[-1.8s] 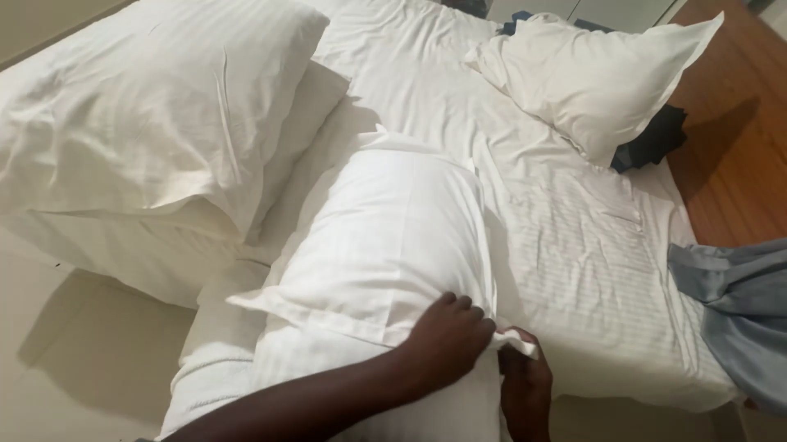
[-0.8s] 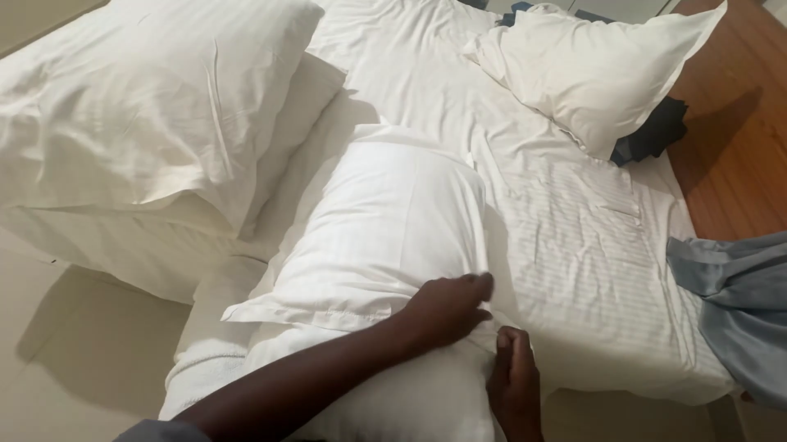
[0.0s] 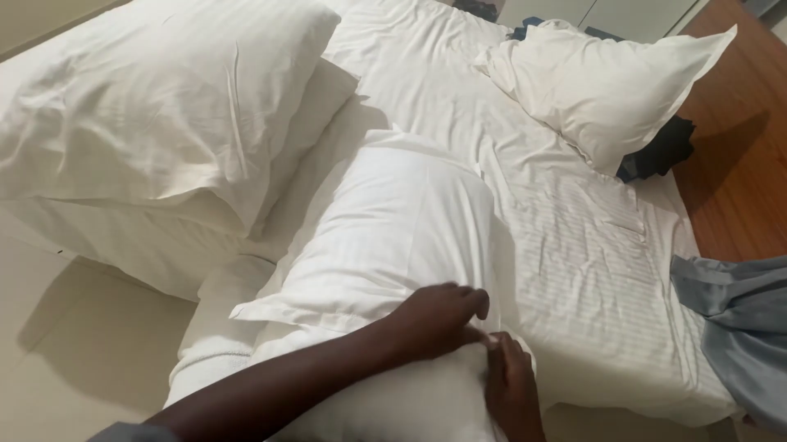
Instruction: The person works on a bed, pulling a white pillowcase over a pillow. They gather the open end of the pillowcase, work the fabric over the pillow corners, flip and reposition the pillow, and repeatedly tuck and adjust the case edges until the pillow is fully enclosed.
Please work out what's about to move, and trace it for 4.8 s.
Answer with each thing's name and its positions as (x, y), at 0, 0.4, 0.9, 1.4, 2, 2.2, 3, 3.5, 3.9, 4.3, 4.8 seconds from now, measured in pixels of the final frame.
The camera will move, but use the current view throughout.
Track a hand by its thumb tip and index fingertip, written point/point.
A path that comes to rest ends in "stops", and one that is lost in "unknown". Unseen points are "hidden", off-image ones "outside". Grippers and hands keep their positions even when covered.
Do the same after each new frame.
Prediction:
white pillowcase: (391, 239) (397, 234) (397, 230) (397, 233) (401, 228) stops
white pillow: (400, 395) (390, 391) (383, 390) (371, 395) (375, 380) (372, 381) (364, 384) (365, 378) stops
left hand: (476, 339)/(464, 319) (436, 310)/(427, 311) (443, 332)/(438, 307) (419, 317)/(412, 317) (401, 306)/(402, 300) (395, 300)/(390, 298) (387, 299)/(380, 302) (365, 312)/(356, 300) (348, 303)/(351, 293) (364, 318)/(356, 288) (348, 311)/(349, 299)
right hand: (491, 343)/(487, 337) (487, 332)/(487, 338) (480, 334)/(475, 350) (435, 338)/(451, 322) (456, 309)/(460, 332) (434, 310)/(441, 326) (413, 303)/(421, 311) (408, 301)/(412, 317) (403, 301)/(401, 323) (406, 298)/(408, 320) (405, 299)/(409, 323)

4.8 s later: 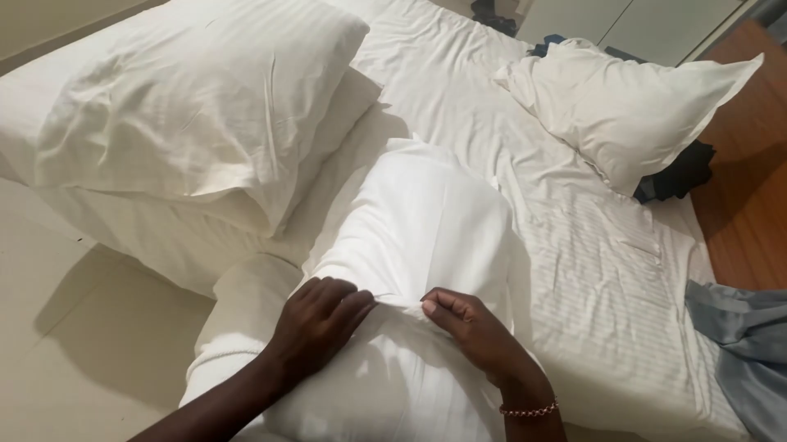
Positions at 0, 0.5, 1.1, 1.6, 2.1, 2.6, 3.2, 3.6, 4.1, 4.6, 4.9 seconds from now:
white pillow: (381, 381) (385, 379) (357, 376) (354, 371) (353, 372) (356, 374) (355, 375) (353, 374) (356, 376) (341, 376) (342, 378)
left hand: (365, 313)/(367, 301) (364, 303)/(366, 286) (365, 287)/(358, 297) (315, 295)/(311, 279) (340, 295)/(335, 283) (348, 266)/(343, 272) (343, 280)/(329, 265) (325, 285)/(321, 268) (317, 273)/(324, 277) (306, 263)/(321, 269) (320, 282)/(320, 277)
right hand: (423, 305)/(425, 328) (423, 304)/(422, 327) (378, 302)/(384, 293) (385, 295)/(389, 299) (384, 296)/(386, 299) (391, 279)/(392, 282) (369, 272)/(381, 287) (363, 272)/(375, 288) (366, 277)/(379, 291) (340, 292)/(349, 281) (357, 272)/(364, 285)

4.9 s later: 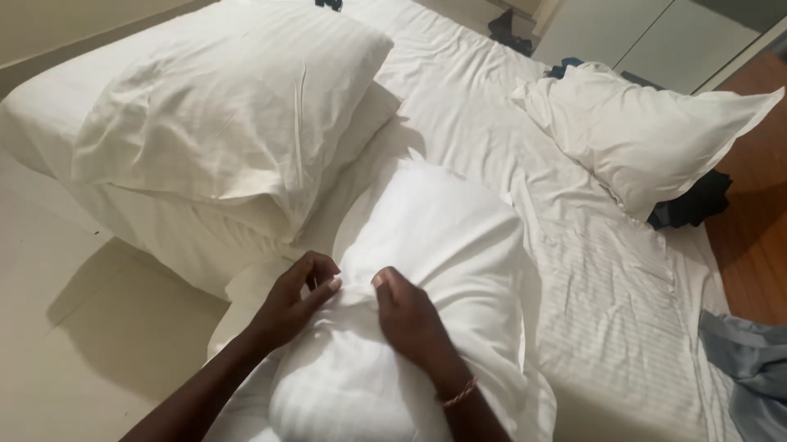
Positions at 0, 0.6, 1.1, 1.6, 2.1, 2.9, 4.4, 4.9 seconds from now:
white pillowcase: (438, 236) (443, 234) (443, 246) (443, 243) (442, 242) (443, 248) (452, 247) (604, 171)
white pillow: (354, 381) (357, 381) (372, 384) (380, 386) (404, 396) (424, 406) (391, 368) (498, 341)
left hand: (337, 284)/(336, 278) (330, 276)/(338, 281) (368, 276)/(364, 273) (392, 280)/(373, 300) (450, 311)/(435, 312) (493, 346)/(478, 343) (507, 333)/(507, 322) (509, 258)/(510, 254)
right hand: (376, 276)/(381, 290) (384, 308)/(394, 294) (433, 293)/(432, 301) (448, 325)/(454, 315) (469, 312)/(463, 322) (502, 342)/(489, 350) outside/(488, 438) (548, 249)/(525, 247)

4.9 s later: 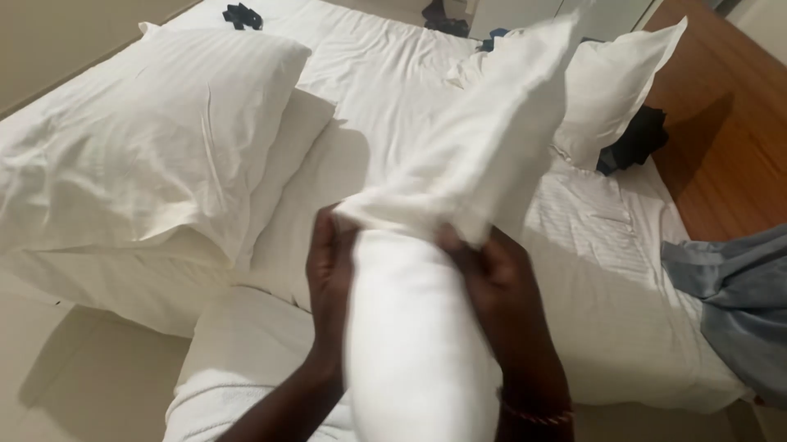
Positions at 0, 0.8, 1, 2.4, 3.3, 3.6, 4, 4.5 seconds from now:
white pillowcase: (473, 153) (401, 243) (400, 247) (391, 250) (381, 246) (384, 247) stops
white pillow: (412, 338) (323, 395) (320, 398) (329, 401) (351, 408) (353, 400) (367, 409) (366, 406)
left hand: (410, 254)/(416, 249) (271, 301)/(285, 292) (282, 314)/(282, 290) (318, 325)/(314, 329) (361, 340)/(364, 336) (359, 324)/(353, 336) (407, 333)/(406, 313) (411, 322)/(397, 331)
right hand: (434, 238)/(422, 240) (318, 307)/(326, 300) (313, 305)/(322, 312) (345, 324)/(358, 329) (383, 331)/(392, 337) (410, 335)/(417, 337) (424, 316)/(424, 333) (436, 342)/(440, 339)

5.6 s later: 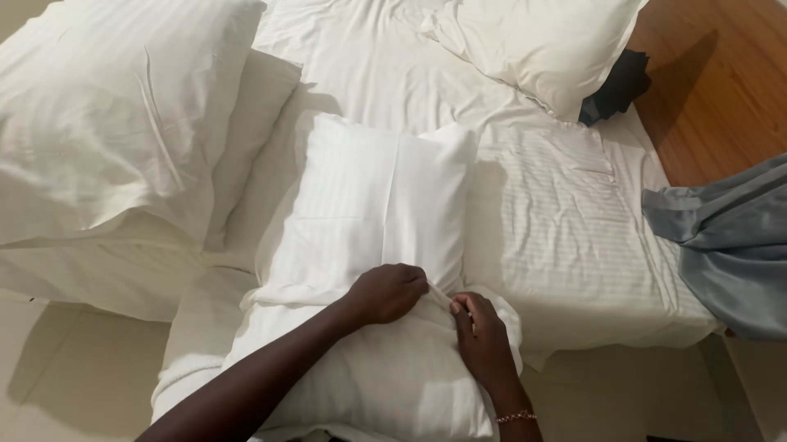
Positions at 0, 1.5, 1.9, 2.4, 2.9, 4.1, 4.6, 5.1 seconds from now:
white pillow: (369, 371) (340, 355) (335, 354) (332, 349) (333, 354) (376, 382) (370, 372) (360, 372)
left hand: (421, 288)/(418, 295) (451, 344)/(464, 313) (438, 358)/(435, 348) (440, 317)/(430, 310) (440, 316)/(439, 308) (439, 311)/(429, 316) (408, 317)/(403, 304) (396, 294)/(394, 300)
right hand: (453, 306)/(454, 302) (472, 304)/(457, 300) (473, 300)/(455, 308) (470, 299)/(449, 299) (462, 341)/(464, 337) (444, 330)/(453, 306) (460, 314)/(458, 316) (414, 315)/(416, 301)

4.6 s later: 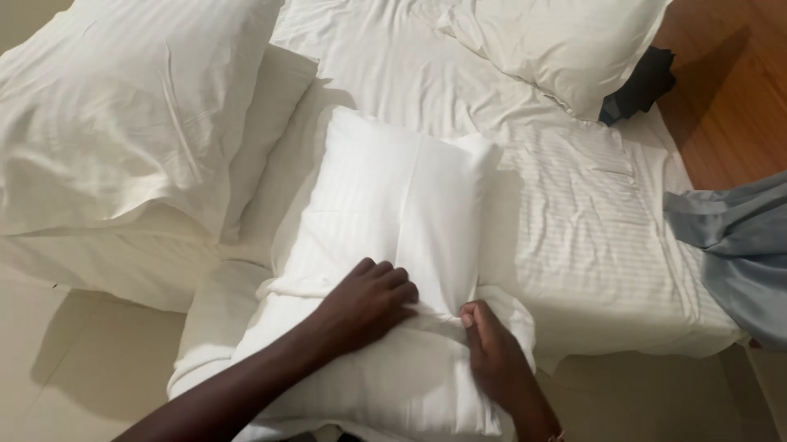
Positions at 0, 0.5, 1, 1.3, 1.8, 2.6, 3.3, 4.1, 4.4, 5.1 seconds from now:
white pillowcase: (393, 215) (388, 212) (386, 212) (380, 209) (383, 210) (382, 210) (390, 212) (390, 215) (387, 215) (333, 122)
white pillow: (375, 371) (365, 371) (369, 367) (359, 365) (352, 362) (334, 363) (326, 360) (311, 369) (308, 374) (327, 317)
left hand: (414, 317)/(409, 303) (402, 293)/(401, 299) (378, 311)/(375, 299) (374, 300)/(371, 300) (347, 304)/(348, 295) (318, 304)/(319, 292) (303, 292)/(301, 291) (272, 285)/(278, 294) (282, 302)/(272, 297) (306, 237)/(310, 190)
right hand: (466, 314)/(464, 317) (420, 315)/(422, 301) (428, 299)/(431, 308) (386, 306)/(395, 290) (399, 294)/(408, 310) (372, 288)/(377, 301) (329, 289)/(335, 291) (293, 301)/(301, 292) (300, 297)/(295, 291) (393, 226)/(391, 209)

